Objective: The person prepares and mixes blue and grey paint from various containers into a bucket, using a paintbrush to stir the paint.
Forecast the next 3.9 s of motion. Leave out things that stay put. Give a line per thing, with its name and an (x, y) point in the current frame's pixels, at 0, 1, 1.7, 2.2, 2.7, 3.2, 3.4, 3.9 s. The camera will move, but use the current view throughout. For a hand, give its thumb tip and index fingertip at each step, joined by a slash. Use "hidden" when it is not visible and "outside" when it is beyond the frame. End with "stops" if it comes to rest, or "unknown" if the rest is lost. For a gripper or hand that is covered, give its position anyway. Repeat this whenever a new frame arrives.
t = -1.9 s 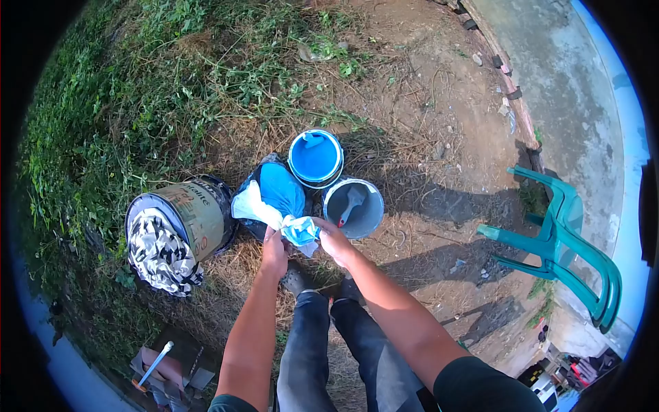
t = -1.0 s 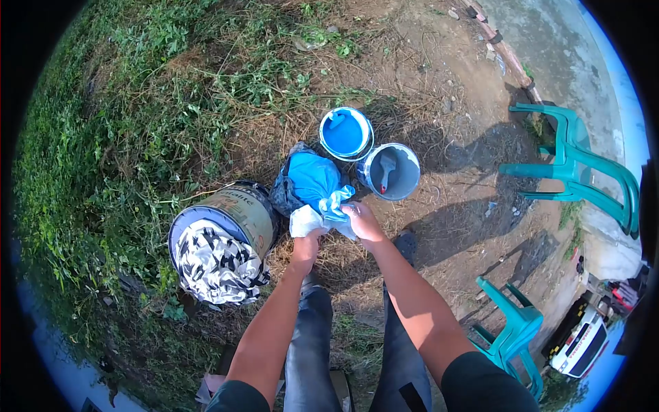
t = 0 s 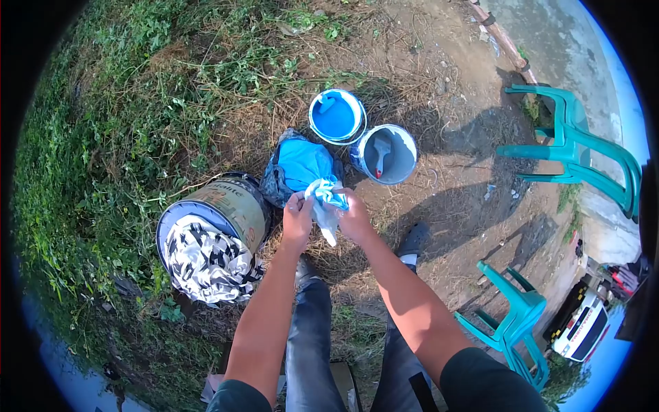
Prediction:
blue paint-coated plastic bag: (309, 173) (365, 220) (448, 255) (465, 229) (456, 218) (471, 205) (474, 207) (464, 210)
white plastic scrap: (325, 220) (277, 154) stops
left hand: (311, 196)/(311, 193) (360, 242)/(368, 229) (426, 276)/(436, 270) (448, 236)/(457, 231) (434, 208)/(438, 204) (476, 217)/(457, 216) (483, 222)/(466, 221) (472, 221)/(463, 230)
right hand: (324, 206)/(331, 193) (398, 263)/(393, 254) (468, 282)/(464, 274) (468, 247)/(472, 241) (466, 235)/(471, 231) (473, 228)/(477, 233) (472, 233)/(476, 230) (466, 237)/(466, 228)

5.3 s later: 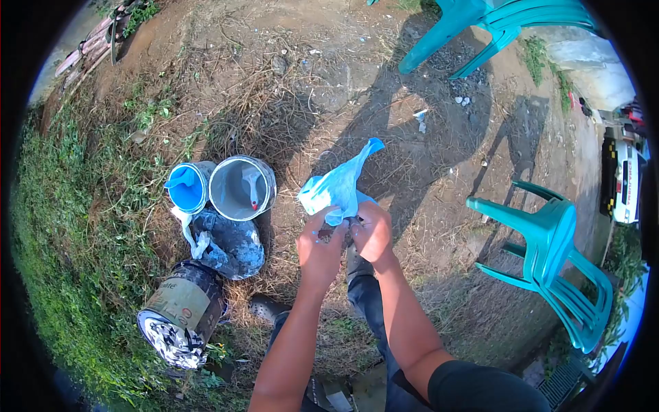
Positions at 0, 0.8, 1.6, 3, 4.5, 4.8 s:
blue paint-coated plastic bag: (337, 187) (353, 197) (308, 254) (195, 270) (200, 252) (208, 251)
left hand: (344, 224)/(335, 214) (363, 238)/(362, 238) (279, 334)/(284, 321) (145, 303)/(160, 308) (121, 234)/(135, 243) (132, 227)/(147, 241)
right hand: (354, 220)/(349, 211) (376, 222)/(375, 212) (366, 244)/(365, 259) (296, 286)/(301, 297) (336, 298)/(352, 305) (341, 296)/(360, 304)

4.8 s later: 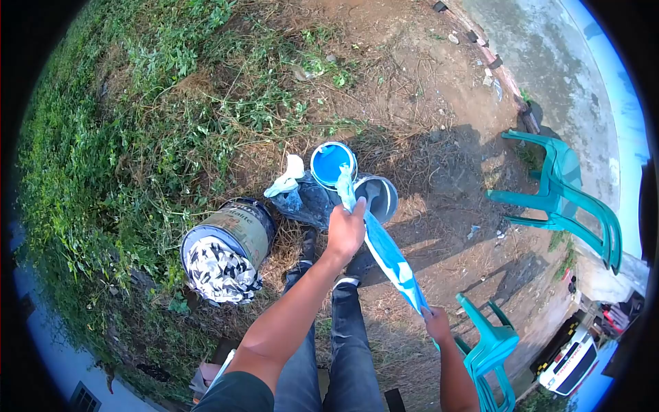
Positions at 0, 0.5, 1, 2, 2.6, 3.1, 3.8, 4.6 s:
blue paint-coated plastic bag: (383, 247) (384, 244) (386, 238) (386, 230) (386, 222) (395, 220) (398, 215) (392, 223)
left hand: (361, 199)/(364, 217) (359, 191)/(361, 211) (355, 189)/(358, 208) (346, 191)/(350, 200) (349, 191)/(354, 199) (358, 190)/(361, 203) (360, 180)/(366, 191) (360, 174)/(362, 187)
right hand: (422, 310)/(425, 318) (431, 308)/(435, 315) (435, 301)/(440, 310) (445, 290)/(441, 300) (455, 276)/(451, 274) (464, 269)/(461, 267) (473, 270)/(468, 273) (455, 283)/(456, 287)

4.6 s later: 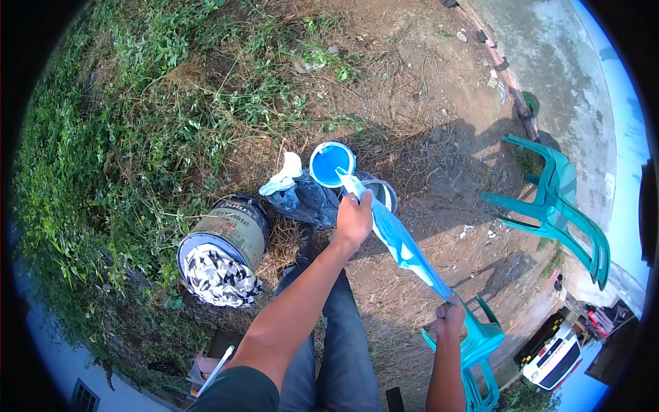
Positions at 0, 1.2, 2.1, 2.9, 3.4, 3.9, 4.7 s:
blue paint-coated plastic bag: (394, 237) (390, 235) (382, 229) (372, 199) (360, 204) stops
left hand: (367, 189)/(368, 201) (373, 199)/(373, 213) (384, 215)/(379, 222) (383, 220)/(378, 220) (379, 221)/(373, 221) (381, 230)/(375, 230) (360, 220)/(344, 194)
right hand: (450, 293)/(451, 298) (438, 300)/(438, 303) (407, 283)/(405, 288) (395, 215)/(401, 217) (348, 186)/(354, 179) (358, 184)/(359, 182) (359, 188)/(361, 187)

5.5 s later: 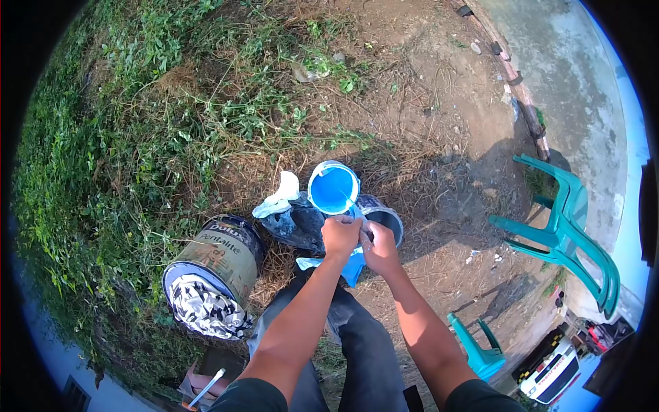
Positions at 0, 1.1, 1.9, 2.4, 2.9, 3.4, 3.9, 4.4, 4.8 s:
blue paint-coated plastic bag: (348, 262) (352, 258) (352, 257) (354, 256) (356, 254) (358, 253) (358, 249) stops
left hand: (360, 219)/(355, 225) (352, 222)/(346, 214) (353, 220)/(354, 210) (352, 219)/(357, 209) (355, 218)/(357, 206) (359, 219)/(355, 203) (361, 220)/(354, 202) (358, 218)/(352, 203) (357, 218)/(348, 203)
right hand: (362, 234)/(363, 230) (355, 217)/(354, 211) (350, 212)/(349, 208) (347, 214)/(344, 209) (351, 211)/(347, 206) (353, 213)/(348, 206) (361, 206)/(354, 202) (351, 209)/(349, 204) (354, 206)/(352, 203)

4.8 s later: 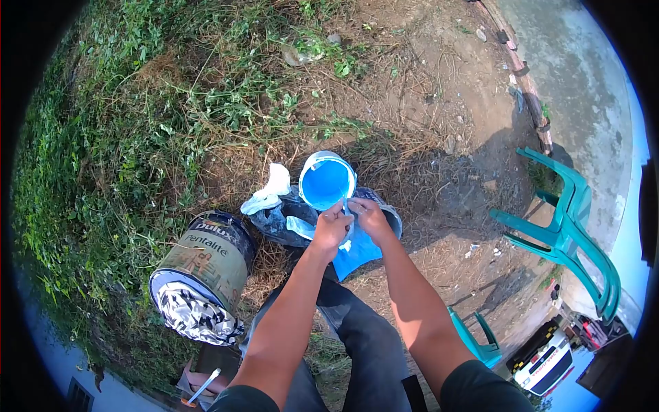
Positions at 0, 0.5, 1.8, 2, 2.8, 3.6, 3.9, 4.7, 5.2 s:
blue paint-coated plastic bag: (352, 249) (351, 245) (353, 246) (353, 245) (352, 240) (352, 240) (354, 241) (386, 280) (429, 315)
left hand: (353, 218)/(343, 200) (350, 214)/(337, 200) (346, 210)/(343, 202) (345, 211)/(342, 204) (339, 211)/(332, 207) (339, 213)/(330, 208) (345, 216)/(338, 209) (379, 291)/(380, 279) (423, 330)/(425, 323)
right hand: (350, 204)/(348, 200) (345, 204)/(346, 203) (350, 203)/(347, 199) (347, 204)/(345, 204) (350, 186)/(348, 178) (359, 196)/(357, 188) (359, 203)/(360, 194) (399, 285)/(399, 280) (430, 331)/(432, 328)

